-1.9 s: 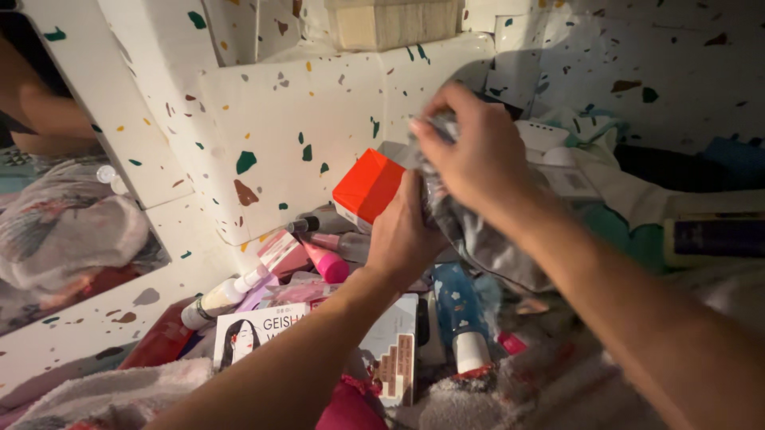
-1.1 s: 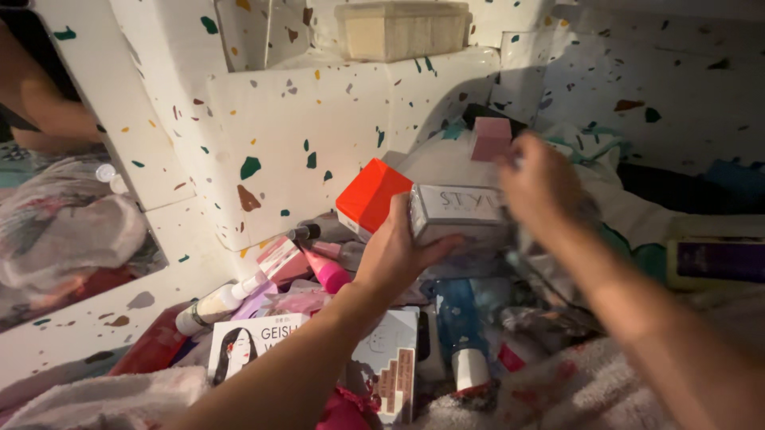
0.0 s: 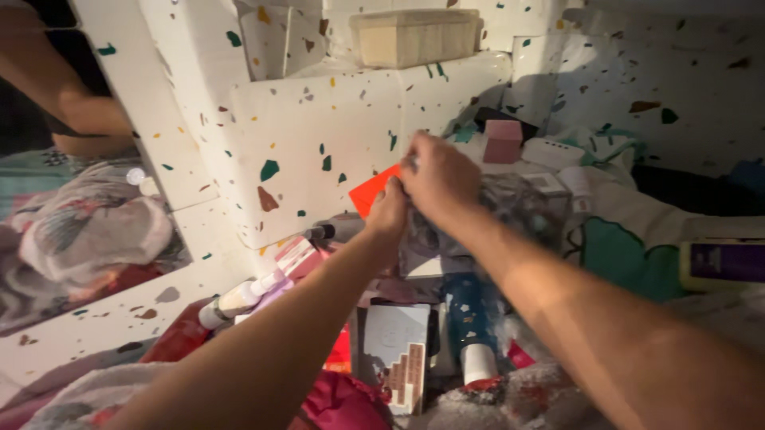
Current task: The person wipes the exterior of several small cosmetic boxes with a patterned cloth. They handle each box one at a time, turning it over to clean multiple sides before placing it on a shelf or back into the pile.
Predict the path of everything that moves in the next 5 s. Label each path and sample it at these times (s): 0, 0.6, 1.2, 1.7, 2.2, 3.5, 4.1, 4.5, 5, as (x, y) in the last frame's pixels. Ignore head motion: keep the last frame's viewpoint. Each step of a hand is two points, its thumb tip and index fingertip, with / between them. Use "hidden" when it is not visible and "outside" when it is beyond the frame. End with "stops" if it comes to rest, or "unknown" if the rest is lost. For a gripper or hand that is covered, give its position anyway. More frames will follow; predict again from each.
grey and purple Stylefit box: (430, 245) (466, 226) (467, 228) (440, 247) (474, 228) (431, 230) (462, 223) (458, 173) (482, 181)
grey patterned cloth: (516, 213) (579, 251) (573, 261) (502, 209) (581, 264) (490, 239) (527, 244) (528, 184) (497, 198)
left hand: (393, 176)/(399, 189) (395, 183)/(401, 185) (392, 189)/(402, 195) (390, 191)/(399, 196) (403, 189)/(411, 186) (395, 177)/(402, 176) (394, 191)/(401, 188) (447, 189)/(433, 161) (481, 200)/(468, 167)
right hand: (415, 162)/(425, 156) (545, 157)/(547, 156) (540, 165)/(549, 158) (406, 166)/(407, 160) (555, 163)/(559, 155) (443, 208)/(444, 166) (548, 174)/(550, 177) (474, 102)/(492, 71) (456, 101)/(470, 118)

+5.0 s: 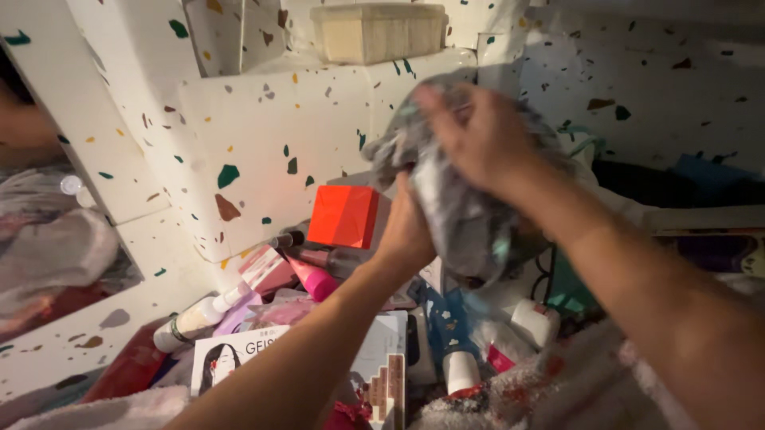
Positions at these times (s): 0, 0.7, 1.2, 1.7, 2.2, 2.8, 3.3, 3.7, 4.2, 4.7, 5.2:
grey and purple Stylefit box: (457, 186) (488, 196) (485, 191) (466, 191) (488, 190) (414, 217) (450, 233) (409, 239) (420, 236) (460, 249) (451, 185)
grey patterned cloth: (472, 203) (568, 194) (545, 209) (520, 209) (552, 178) (471, 257) (528, 279) (457, 268) (484, 268) (548, 290) (551, 270)
left hand: (455, 204)/(441, 171) (499, 223)/(458, 170) (505, 214)/(465, 168) (495, 213)/(449, 180) (490, 211)/(441, 174) (403, 240)/(387, 185) (436, 246)/(413, 192) (412, 254)/(396, 200) (418, 248)/(408, 196) (426, 256)/(403, 204) (418, 197)/(396, 160)
right hand: (428, 103)/(441, 120) (530, 112)/(553, 109) (520, 118)/(543, 127) (491, 120)/(510, 123) (525, 84)/(512, 94) (430, 162)/(433, 167) (512, 210)/(508, 206) (437, 164)/(462, 179) (448, 170)/(459, 183) (522, 209)/(533, 219) (500, 219)/(505, 148)

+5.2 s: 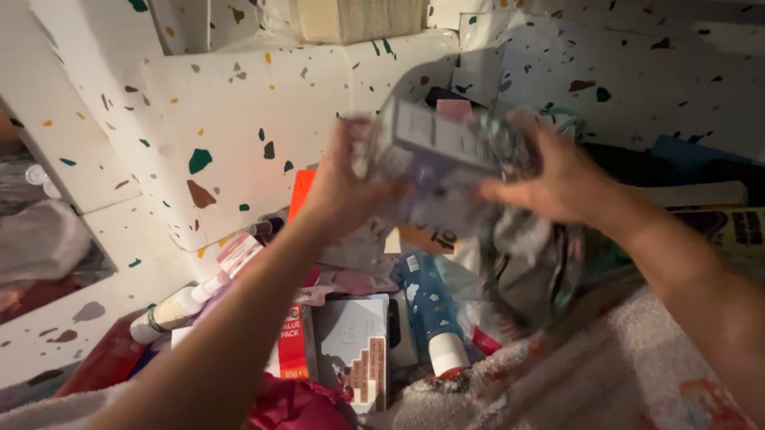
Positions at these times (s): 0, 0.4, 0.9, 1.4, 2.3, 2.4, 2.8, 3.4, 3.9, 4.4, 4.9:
grey and purple Stylefit box: (433, 167) (415, 222) (439, 217) (447, 208) (421, 220) (441, 219) (410, 216) (439, 219) (441, 218) (484, 197) (435, 216)
grey patterned cloth: (532, 251) (495, 258) (515, 249) (487, 225) (512, 250) (518, 260) (501, 246) (512, 257) (514, 268) (473, 251) (496, 269)
left hand: (398, 179)/(377, 143) (364, 208)/(415, 220) (382, 229)/(415, 233) (375, 234)/(414, 238) (373, 234)/(412, 236) (377, 232)/(414, 235) (375, 235)/(416, 236) (376, 230)/(411, 233) (378, 234)/(411, 238) (374, 234)/(412, 241) (375, 231)/(410, 234)
right hand: (482, 201)/(486, 128) (428, 221)/(438, 194) (478, 197)/(493, 192) (375, 220)/(387, 215) (427, 200)/(438, 195) (470, 181)/(482, 179) (417, 200)/(424, 193) (469, 172)/(474, 168) (488, 191)/(498, 186) (386, 220)/(394, 215) (481, 182)/(484, 177)

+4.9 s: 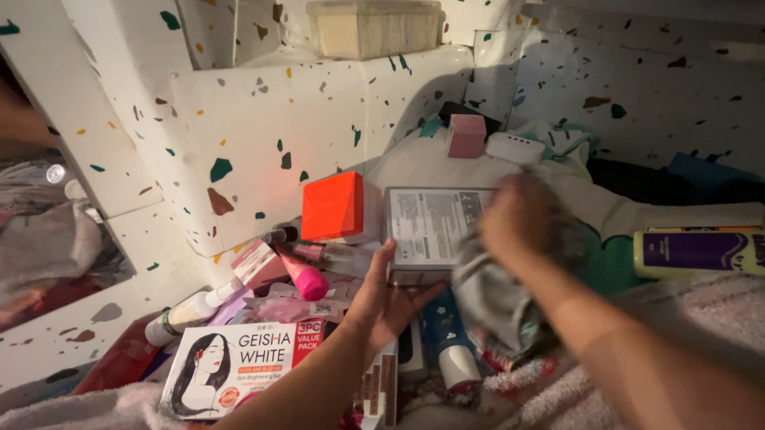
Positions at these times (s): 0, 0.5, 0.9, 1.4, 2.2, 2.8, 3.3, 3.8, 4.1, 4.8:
grey and purple Stylefit box: (448, 229) (435, 234) (419, 218) (462, 216) (473, 143) (492, 202) (450, 160) (478, 125) (494, 144) (471, 205)
grey patterned cloth: (508, 284) (501, 256) (496, 268) (551, 234) (497, 238) (589, 179) (547, 178) (542, 200) (523, 204) (521, 235)
left hand: (389, 242)/(423, 246) (392, 245)/(424, 251) (423, 222)/(416, 249) (399, 205)/(419, 223) (440, 183)/(485, 193) (422, 228)/(460, 241) (373, 176)/(410, 182) (440, 194)/(396, 166) (451, 238)/(418, 182) (446, 278)/(432, 218)
right hand: (494, 197)/(498, 192) (469, 181)/(471, 173) (453, 199)/(454, 187) (550, 145)/(536, 163) (456, 160)/(475, 156) (537, 108)/(522, 101) (531, 64)/(522, 77) (575, 52)/(560, 74) (581, 59)/(566, 72) (485, 126)/(508, 120)

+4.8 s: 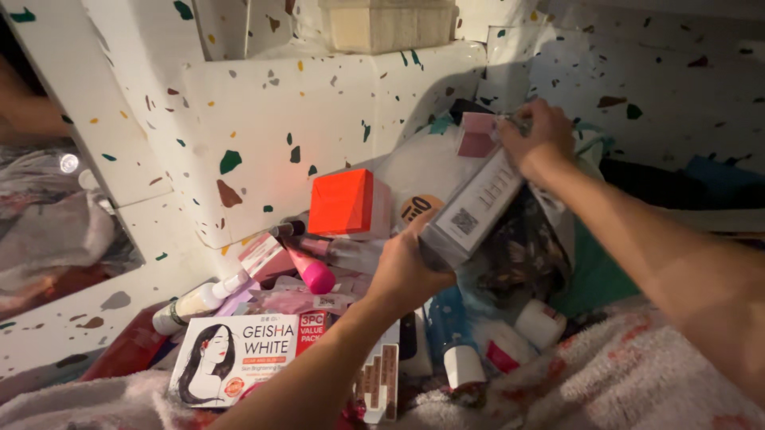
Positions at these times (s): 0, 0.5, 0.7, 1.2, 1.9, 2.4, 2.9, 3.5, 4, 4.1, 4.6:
grey and purple Stylefit box: (480, 201) (452, 203) (455, 193) (449, 196) (478, 200) (484, 177) (456, 225) (459, 226) (462, 214) (455, 224) (454, 222)
grey patterned cloth: (532, 233) (518, 234) (521, 229) (514, 235) (535, 245) (540, 253) (537, 281) (531, 280) (537, 255) (517, 262) (529, 246)
left hand: (455, 274)/(441, 214) (432, 272)/(422, 225) (430, 271)/(422, 231) (429, 271)/(420, 236) (456, 280)/(443, 222) (414, 227)/(420, 218) (425, 257)/(409, 255) stops
right hand: (497, 121)/(521, 115) (471, 143)/(489, 134) (485, 135)/(495, 133) (474, 143)/(484, 143) (503, 136)/(527, 131) (556, 134)/(556, 130) (461, 189)/(477, 183) (474, 198)/(476, 191) (492, 178)/(495, 164) (455, 207)/(457, 191) (470, 165)/(465, 158)

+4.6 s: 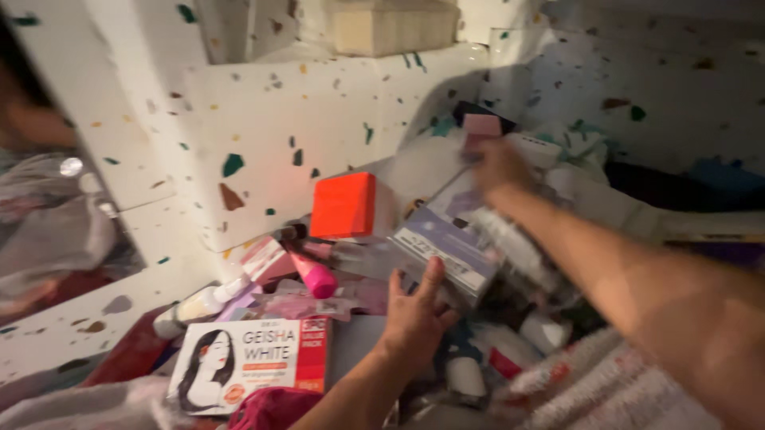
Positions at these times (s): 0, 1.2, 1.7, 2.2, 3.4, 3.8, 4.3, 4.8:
grey and purple Stylefit box: (457, 227) (466, 227) (476, 220) (491, 196) (477, 207) (472, 202) (474, 194) (469, 191)
grey patterned cloth: (532, 251) (554, 284) (517, 318) (569, 241) (531, 270) (542, 267) (542, 224) (528, 224)
left hand: (432, 263)/(413, 261) (434, 266)/(408, 266) (431, 265)/(412, 263) (463, 242)/(417, 198) (468, 267)/(429, 203) (467, 272)/(429, 213) (464, 270)/(428, 214) (503, 158)/(461, 127)
right hand: (473, 169)/(468, 162) (496, 218)/(493, 203) (455, 256)/(453, 246) (567, 128)/(573, 128) (472, 183)/(479, 173) (478, 169)/(486, 167) (513, 120)/(523, 120) (531, 95)/(522, 106)

